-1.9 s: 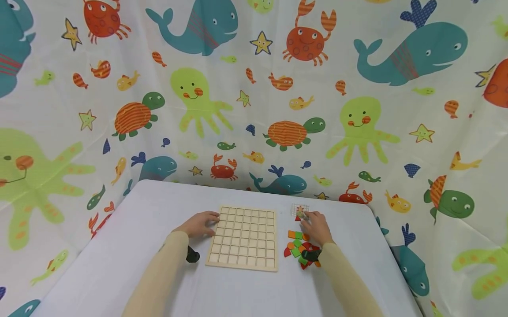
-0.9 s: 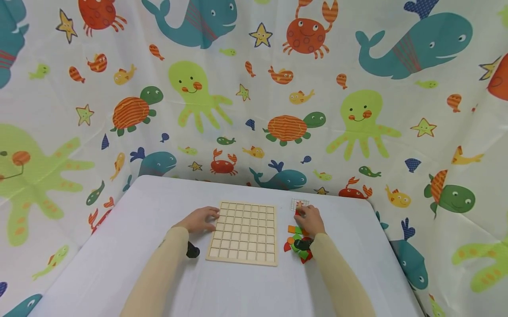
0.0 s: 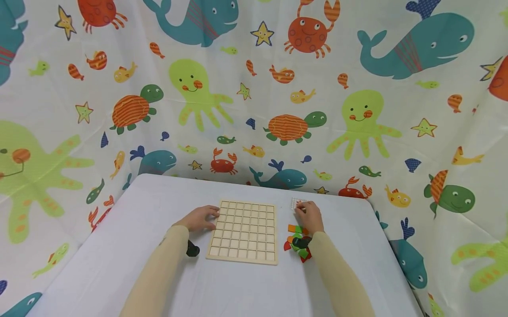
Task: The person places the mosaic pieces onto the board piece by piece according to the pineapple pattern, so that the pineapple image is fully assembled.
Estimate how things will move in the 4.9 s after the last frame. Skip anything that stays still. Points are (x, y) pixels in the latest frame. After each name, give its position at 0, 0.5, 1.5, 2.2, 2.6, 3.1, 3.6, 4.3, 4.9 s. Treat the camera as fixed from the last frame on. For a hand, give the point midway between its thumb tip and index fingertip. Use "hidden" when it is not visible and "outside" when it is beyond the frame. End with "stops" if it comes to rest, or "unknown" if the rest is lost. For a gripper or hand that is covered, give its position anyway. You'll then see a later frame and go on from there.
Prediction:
red triangle mosaic piece: (299, 209) (296, 206) (249, 211) stops
right hand: (292, 209) (288, 207) (242, 213) (240, 213) (239, 214) (248, 206) (283, 198) (304, 216) (296, 225)

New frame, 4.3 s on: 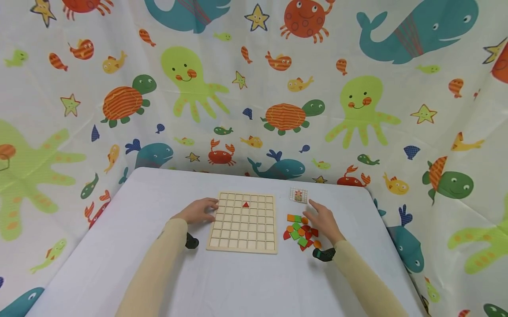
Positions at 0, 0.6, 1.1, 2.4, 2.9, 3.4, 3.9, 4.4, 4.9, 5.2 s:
orange square mosaic piece: (291, 217) (291, 217) (291, 217) (278, 206) (262, 206) (247, 208) stops
right hand: (303, 207) (295, 216) (285, 218) (271, 207) (255, 208) (240, 210) stops

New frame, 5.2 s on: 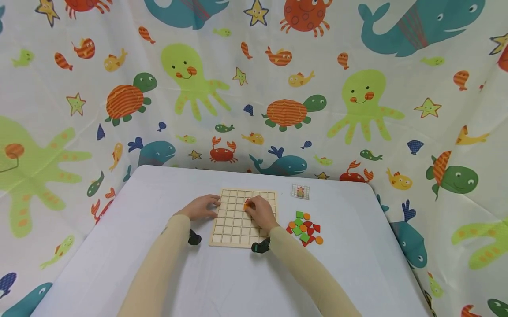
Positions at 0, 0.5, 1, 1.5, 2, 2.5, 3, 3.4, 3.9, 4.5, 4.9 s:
red quarter-circle mosaic piece: (317, 228) (317, 228) (317, 228) (317, 226) (318, 221) (320, 219) (319, 218) (319, 218) (300, 206) (264, 206) (256, 206)
right hand: (241, 207) (261, 200) (308, 211) (313, 228) (315, 222) (314, 222) (314, 221) (314, 219) (293, 207) (258, 208) (249, 209)

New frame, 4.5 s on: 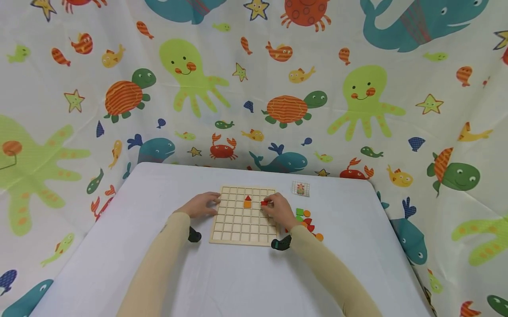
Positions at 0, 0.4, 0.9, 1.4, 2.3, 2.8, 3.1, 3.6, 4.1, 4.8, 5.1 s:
right hand: (258, 205) (249, 206) (249, 206) (249, 205) (256, 201) (300, 207) (311, 219) (308, 227) (305, 221) (300, 220) (300, 218)

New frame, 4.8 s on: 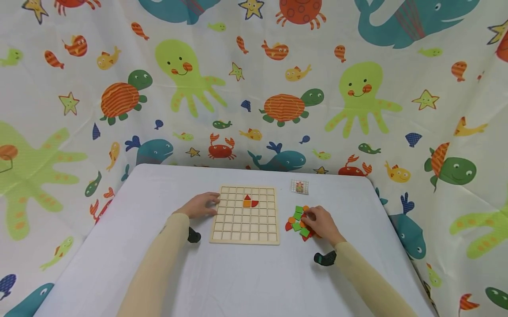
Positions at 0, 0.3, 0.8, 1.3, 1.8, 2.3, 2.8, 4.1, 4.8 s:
red quarter-circle mosaic piece: (306, 216) (306, 214) (308, 213) (307, 212) (278, 204) (243, 201) stops
right hand: (300, 218) (299, 217) (303, 215) (302, 214) (273, 207) (237, 204) (233, 203) (236, 202) (296, 200)

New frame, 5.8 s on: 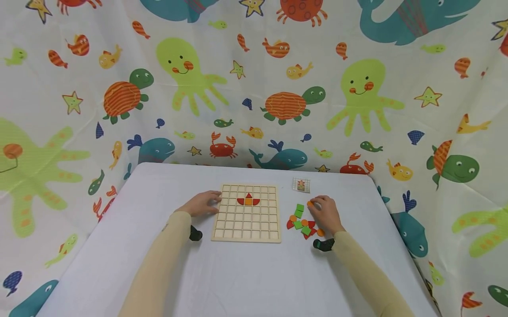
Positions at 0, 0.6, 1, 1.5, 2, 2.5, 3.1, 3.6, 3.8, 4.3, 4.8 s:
orange circle mosaic piece: (310, 204) (302, 195) (289, 199) (267, 204) (249, 207) stops
right hand: (306, 205) (298, 195) (283, 199) (261, 204) (243, 209) (241, 210) (241, 209) (265, 205) (285, 207) (316, 221) (310, 224)

